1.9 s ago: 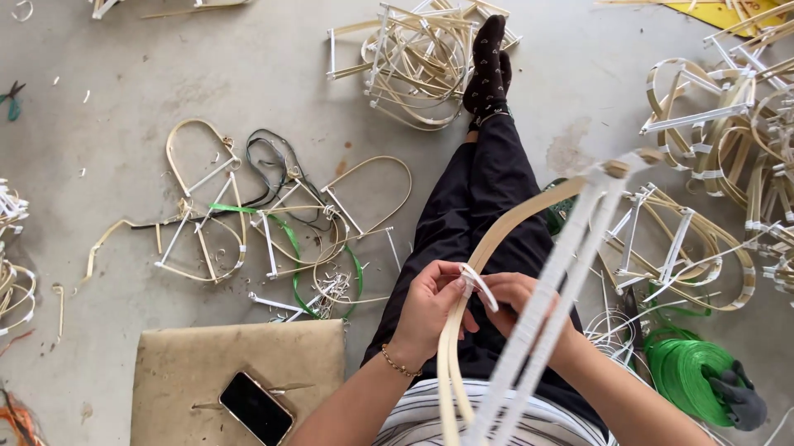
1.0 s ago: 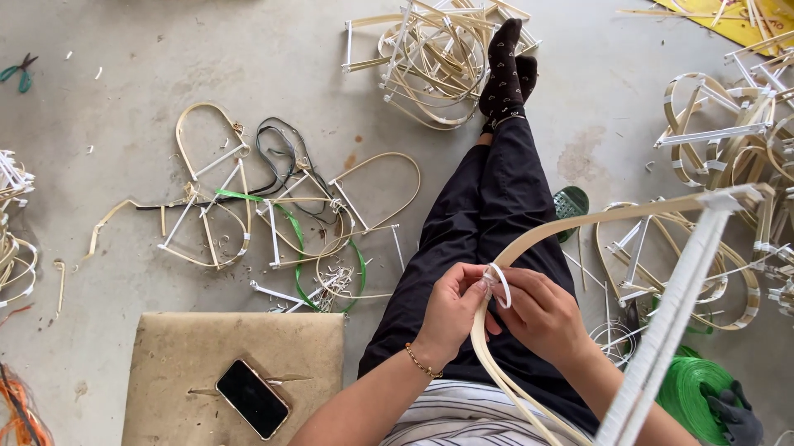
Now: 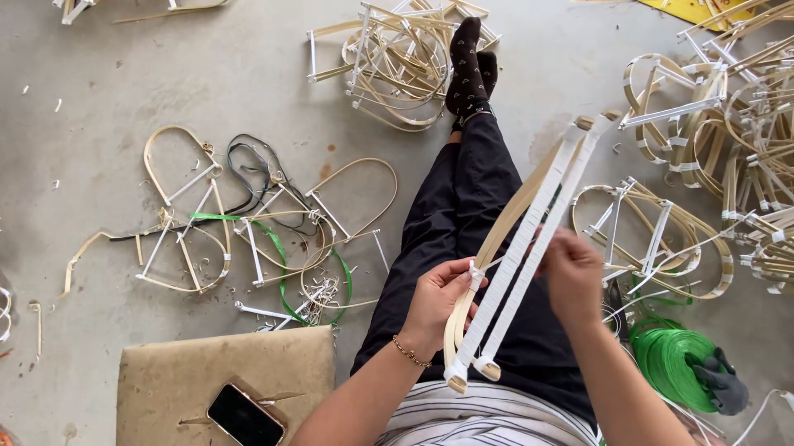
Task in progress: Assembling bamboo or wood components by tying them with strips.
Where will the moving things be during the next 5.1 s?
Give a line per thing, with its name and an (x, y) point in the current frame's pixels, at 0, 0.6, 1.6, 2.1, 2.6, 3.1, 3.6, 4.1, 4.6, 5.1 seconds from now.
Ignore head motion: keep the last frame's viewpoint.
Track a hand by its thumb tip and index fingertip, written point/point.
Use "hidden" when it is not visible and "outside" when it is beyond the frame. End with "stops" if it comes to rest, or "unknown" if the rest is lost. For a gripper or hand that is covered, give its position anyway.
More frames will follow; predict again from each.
U-shaped bamboo frame with white crossbars: (515, 254) (586, 300) (575, 290) (505, 230) (440, 230) (521, 289) (541, 299) (565, 312) (458, 231) (450, 255)
white binding strip: (491, 265) (473, 258) (467, 245) (460, 255) (441, 264) (455, 243) (466, 256) (458, 259) (458, 268) (476, 289)
left hand: (470, 271)/(482, 264) (470, 264)/(476, 256) (463, 265)/(470, 260) (458, 269)/(465, 264) (441, 275)/(448, 269) (462, 281)/(469, 275) (449, 268)/(457, 259) (456, 268)/(463, 262) (449, 274)/(456, 265) (443, 276)/(453, 271)
right hand: (531, 251)/(523, 238) (475, 262)/(479, 255) (463, 261)/(474, 263) (472, 284)/(469, 267) (489, 293)/(484, 269) (472, 263)/(480, 232) (480, 263)/(475, 254) (465, 269)/(468, 263) (469, 286)/(470, 272) (494, 280)/(492, 261)

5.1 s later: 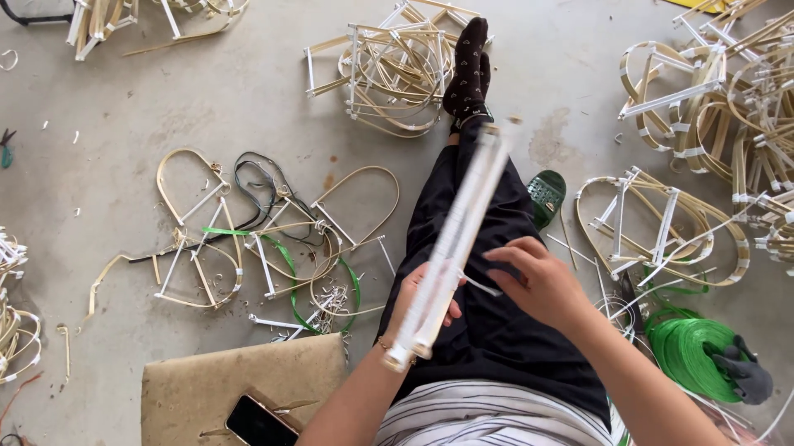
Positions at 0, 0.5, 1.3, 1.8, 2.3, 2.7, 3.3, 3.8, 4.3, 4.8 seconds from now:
U-shaped bamboo frame with white crossbars: (449, 254) (487, 247) (507, 273) (559, 318) (551, 290) (580, 331) (525, 318) (426, 328) (413, 305) (439, 236)
white binding strip: (478, 285) (492, 321) (486, 266) (486, 271) (489, 271) (484, 270) (488, 271) (495, 306) (517, 334) (584, 283)
teal-handled scissors: hidden hidden hidden hidden hidden hidden hidden hidden (698, 354) (638, 355)
left hand: (444, 275)/(454, 270) (467, 273)/(477, 268) (474, 266)/(482, 259) (486, 272)/(494, 267) (484, 272)/(492, 266) (481, 271)/(490, 267) (479, 274)/(487, 266) (479, 302)/(491, 297) (497, 324)/(499, 332) (532, 270)/(538, 274)
right hand: (493, 275)/(490, 256) (481, 280)/(489, 273) (499, 267)/(504, 259) (490, 270)/(502, 262) (493, 271)/(508, 270) (488, 275)/(491, 269) (497, 271)/(495, 271) (513, 306)/(541, 313) (535, 335)/(569, 342) (640, 371)/(635, 346)

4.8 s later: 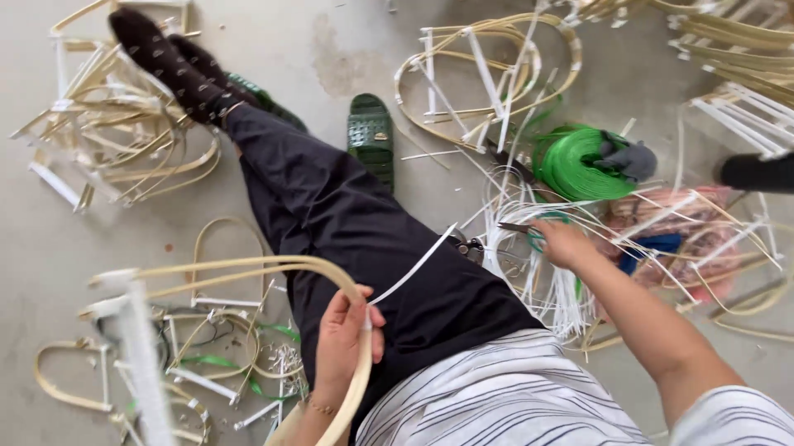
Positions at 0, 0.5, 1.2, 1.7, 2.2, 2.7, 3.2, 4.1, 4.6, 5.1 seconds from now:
U-shaped bamboo frame with white crossbars: (242, 341) (247, 313) (266, 291) (389, 325) (389, 325) (389, 325) (389, 325) (409, 303) (276, 354) (259, 318)
white binding strip: (416, 266) (400, 236) (422, 236) hidden hidden hidden hidden hidden hidden hidden
teal-handled scissors: (536, 230) (547, 229) (460, 279) hidden hidden hidden hidden (576, 277) stops
black smartphone: outside outside outside outside outside outside (296, 426) hidden hidden hidden
left hand: (355, 299)/(368, 292) (331, 269)/(362, 257) (345, 288)/(359, 268) outside/(246, 443) outside outside outside/(243, 445) (341, 335)/(329, 330) (205, 416)/(208, 422) (199, 422)/(213, 401)
right hand: (545, 244)/(532, 222) (536, 244)/(540, 220) (440, 294)/(439, 256) unknown

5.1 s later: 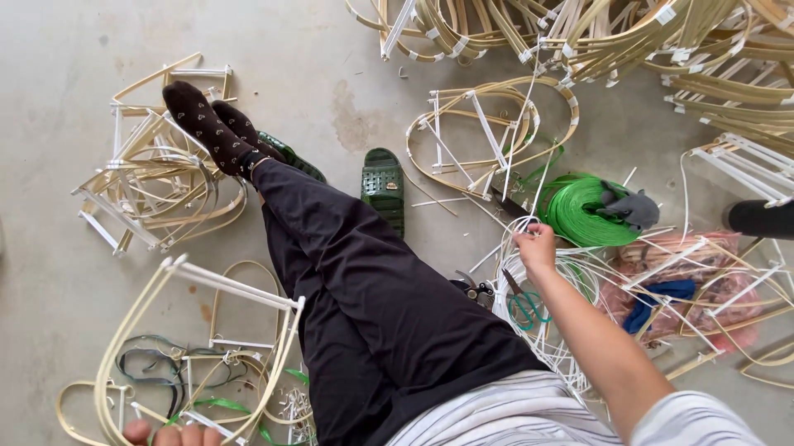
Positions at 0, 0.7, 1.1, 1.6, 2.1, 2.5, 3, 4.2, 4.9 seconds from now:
U-shaped bamboo frame with white crossbars: (198, 347) (350, 297) (292, 332) (289, 321) (320, 290) (360, 299) (339, 294) outside (239, 431)
white binding strip: hidden hidden hidden hidden hidden (412, 253) (362, 244) (337, 375) (333, 359)
teal-handled scissors: (522, 302) (522, 302) (522, 302) (522, 302) (522, 302) (522, 302) (519, 269) (505, 283) (500, 332)
bundle of white strips: (546, 291) (541, 277) (519, 238) stops
left hand: outside/(168, 426) (414, 329)/(432, 318) (263, 370)/(284, 356) (238, 382)/(260, 361) (339, 339)/(347, 313) (394, 338)/(409, 333) (347, 330)/(352, 320) (264, 371)/(273, 361) (298, 367)/(310, 356)
right hand: (511, 235)/(520, 231) (449, 223)/(440, 208) (537, 241)/(539, 241) (546, 245)/(547, 242) (576, 223)/(572, 222) (416, 220)/(418, 215) (514, 267)/(522, 255) (515, 279)/(495, 260) (491, 309)/(471, 269)

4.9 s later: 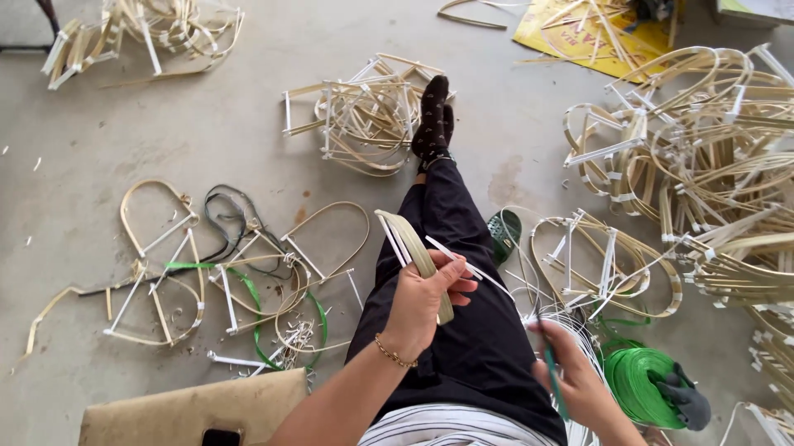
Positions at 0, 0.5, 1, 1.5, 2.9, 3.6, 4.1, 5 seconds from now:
U-shaped bamboo frame with white crossbars: (413, 260) (436, 260) (476, 290) (475, 324) (359, 214) (403, 270) (381, 276) (392, 265)
white binding strip: (478, 273) (485, 264) (512, 318) (492, 381) hidden (451, 189) (456, 216) (439, 335)
teal-handled scissors: (551, 368) (536, 352) hidden hidden hidden hidden hidden hidden
left hand: (456, 261)/(461, 263) (479, 268)/(483, 273) (501, 338)/(493, 343) (497, 376)/(489, 396) (335, 210)/(343, 227) (380, 267)/(380, 285) (356, 253)/(359, 272) (368, 271)/(370, 259)
right hand: (536, 364)/(538, 328) (508, 344)/(515, 316) (544, 334)/(539, 311) (506, 368)/(501, 349) unknown

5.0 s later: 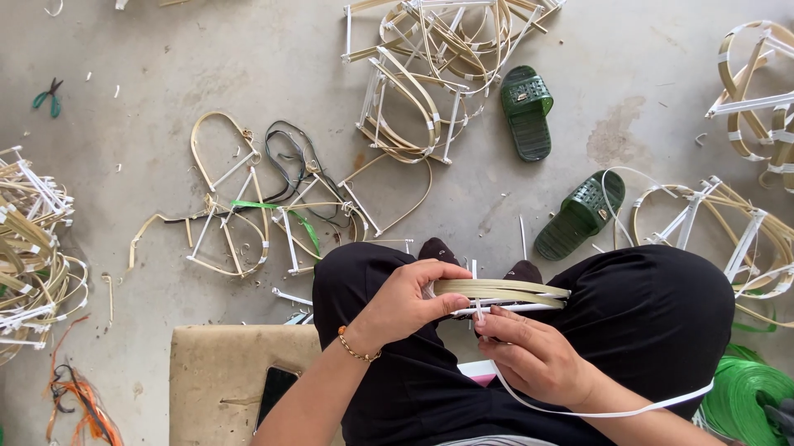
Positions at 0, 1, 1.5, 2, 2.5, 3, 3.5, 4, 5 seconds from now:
U-shaped bamboo frame with white crossbars: (496, 297) (495, 300) (500, 302) (472, 297) (495, 298) (493, 306) (494, 297) (493, 300) (482, 297)
white binding strip: (546, 410) (543, 407) (556, 225) (499, 237) (499, 383) (498, 269) (544, 195) (492, 293) (539, 234)
left hand: (466, 304)/(469, 280) (465, 302)/(471, 281) (474, 319)/(473, 287) (458, 306)/(460, 292) (464, 309)/(466, 291) (468, 324)/(471, 295) (462, 311)/(466, 289) (465, 314)/(467, 296) (467, 313)/(473, 290)
right hand: (485, 345)/(490, 340) (493, 345)/(491, 331) (462, 277)/(481, 284) (495, 302)/(484, 288) (482, 361)/(481, 344) (461, 262)/(472, 278) (521, 240)/(528, 242) (499, 334)/(477, 328) (513, 298)/(509, 288)

